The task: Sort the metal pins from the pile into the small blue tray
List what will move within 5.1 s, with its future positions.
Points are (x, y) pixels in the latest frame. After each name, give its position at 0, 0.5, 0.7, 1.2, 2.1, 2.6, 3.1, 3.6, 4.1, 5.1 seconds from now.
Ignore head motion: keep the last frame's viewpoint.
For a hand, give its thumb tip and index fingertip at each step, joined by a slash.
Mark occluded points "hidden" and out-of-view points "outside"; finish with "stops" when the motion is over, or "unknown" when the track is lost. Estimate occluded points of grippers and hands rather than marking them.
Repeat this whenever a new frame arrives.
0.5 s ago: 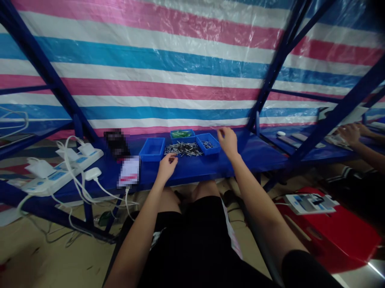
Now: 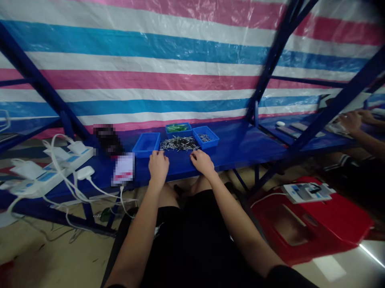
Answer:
left hand: (166, 156)/(165, 152) (167, 157)/(165, 158) (178, 154)/(177, 154) (167, 156)/(163, 157) (177, 157)/(177, 157) (184, 156)/(184, 155) (183, 155)/(181, 157) (183, 156)/(183, 156) (181, 155)/(181, 157) (176, 152)/(176, 151)
right hand: (193, 155)/(192, 156) (193, 156)/(193, 156) (193, 156)/(192, 156) (193, 156)/(192, 156) (186, 152)/(183, 148) (184, 156)/(184, 158) (186, 154)/(183, 150) (186, 154)/(185, 158) (186, 154)/(185, 157) (206, 132)/(207, 134)

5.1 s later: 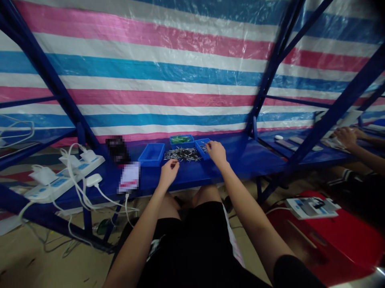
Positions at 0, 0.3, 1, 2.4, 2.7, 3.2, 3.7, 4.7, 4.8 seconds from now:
metal pin: hidden hidden (178, 163) (183, 168) (183, 169) (184, 164) (182, 169) stops
left hand: (179, 164)/(179, 163) (179, 164)/(178, 164) (178, 165)/(177, 166) (184, 169)/(183, 169) (184, 170)/(183, 171) (182, 167)/(181, 168) stops
right hand: (207, 145)/(207, 147) (194, 166)/(191, 165) (189, 167)/(188, 166) (187, 164)/(185, 168) (185, 168)/(184, 171) (186, 163)/(184, 164) (185, 168)/(182, 170) stops

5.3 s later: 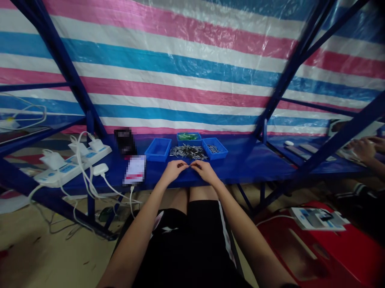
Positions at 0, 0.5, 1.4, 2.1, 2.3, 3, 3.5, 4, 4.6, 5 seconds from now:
metal pin: (189, 166) (211, 147) hidden hidden hidden hidden hidden hidden hidden hidden
left hand: (188, 166)/(188, 167) (181, 160)/(180, 161) (176, 159)/(175, 159) (190, 163)/(191, 163) (190, 163)/(191, 162) (192, 164)/(191, 164) (191, 163)/(190, 163) (188, 160)/(189, 164) (180, 157)/(180, 157) (185, 161)/(186, 160)
right hand: (193, 167)/(190, 166) (213, 148)/(210, 147) (192, 165)/(190, 164) (195, 161)/(193, 160) (195, 161)/(193, 163) (194, 162)/(191, 164) (194, 162)/(192, 162) (194, 162)/(192, 163) (198, 158)/(196, 156) (193, 164)/(191, 161)

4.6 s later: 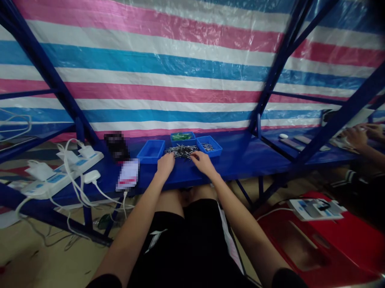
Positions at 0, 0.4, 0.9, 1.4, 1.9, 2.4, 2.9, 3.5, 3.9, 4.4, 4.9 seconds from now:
metal pin: hidden hidden (182, 163) (184, 163) (184, 166) (184, 164) (184, 166) (184, 164) (184, 162) (183, 161) (192, 156)
left hand: (174, 157)/(174, 157) (179, 161)/(180, 161) (180, 162)/(181, 161) (183, 165)/(184, 165) (183, 165)/(183, 165) (183, 166)/(183, 166) (184, 168)/(184, 167) (183, 166)/(182, 167) (181, 163)/(182, 165) (181, 163)/(182, 165) (179, 161)/(180, 159)
right hand: (192, 157)/(190, 155) (187, 164)/(185, 161) (185, 168)/(183, 167) (187, 163)/(184, 165) (184, 168)/(182, 169) (186, 165)/(186, 168) (185, 166)/(184, 168) (187, 163)/(185, 164) (188, 162)/(187, 164) (188, 161)/(187, 164) (194, 156)/(191, 156)

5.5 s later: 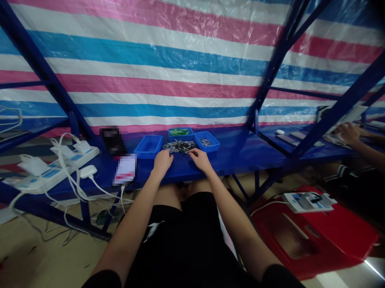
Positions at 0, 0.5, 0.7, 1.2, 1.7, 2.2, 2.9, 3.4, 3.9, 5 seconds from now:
left hand: (172, 156)/(171, 155) (171, 154)/(171, 155) (177, 158)/(177, 159) (180, 161)/(180, 161) (181, 162)/(181, 161) (181, 162)/(182, 162) (179, 161)/(177, 161) (179, 157)/(177, 162) (170, 152)/(167, 152) (176, 155)/(179, 157)
right hand: (190, 153)/(188, 153) (190, 153)/(188, 153) (188, 154)/(186, 149) (186, 157)/(184, 158) (183, 163)/(181, 164) (184, 160)/(181, 160) (184, 159)/(182, 155) (185, 159)/(182, 159) (206, 140)/(208, 135) (187, 155)/(184, 155)

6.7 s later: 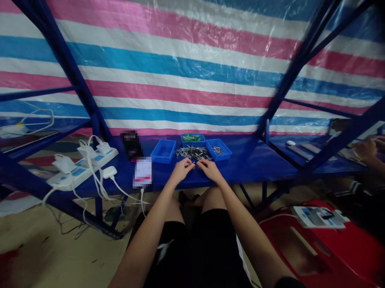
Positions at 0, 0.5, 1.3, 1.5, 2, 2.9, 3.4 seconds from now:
left hand: (194, 165)/(193, 167) (196, 167)/(195, 167) (195, 166)/(195, 167) (195, 166)/(195, 165) (196, 167)/(196, 169) (193, 164)/(194, 164) (186, 161)/(186, 160)
right hand: (198, 164)/(197, 167) (197, 168)/(195, 169) (200, 164)/(198, 165) (198, 167)/(196, 168) (199, 166)/(196, 165) (200, 166)/(198, 167) (202, 163)/(199, 158)

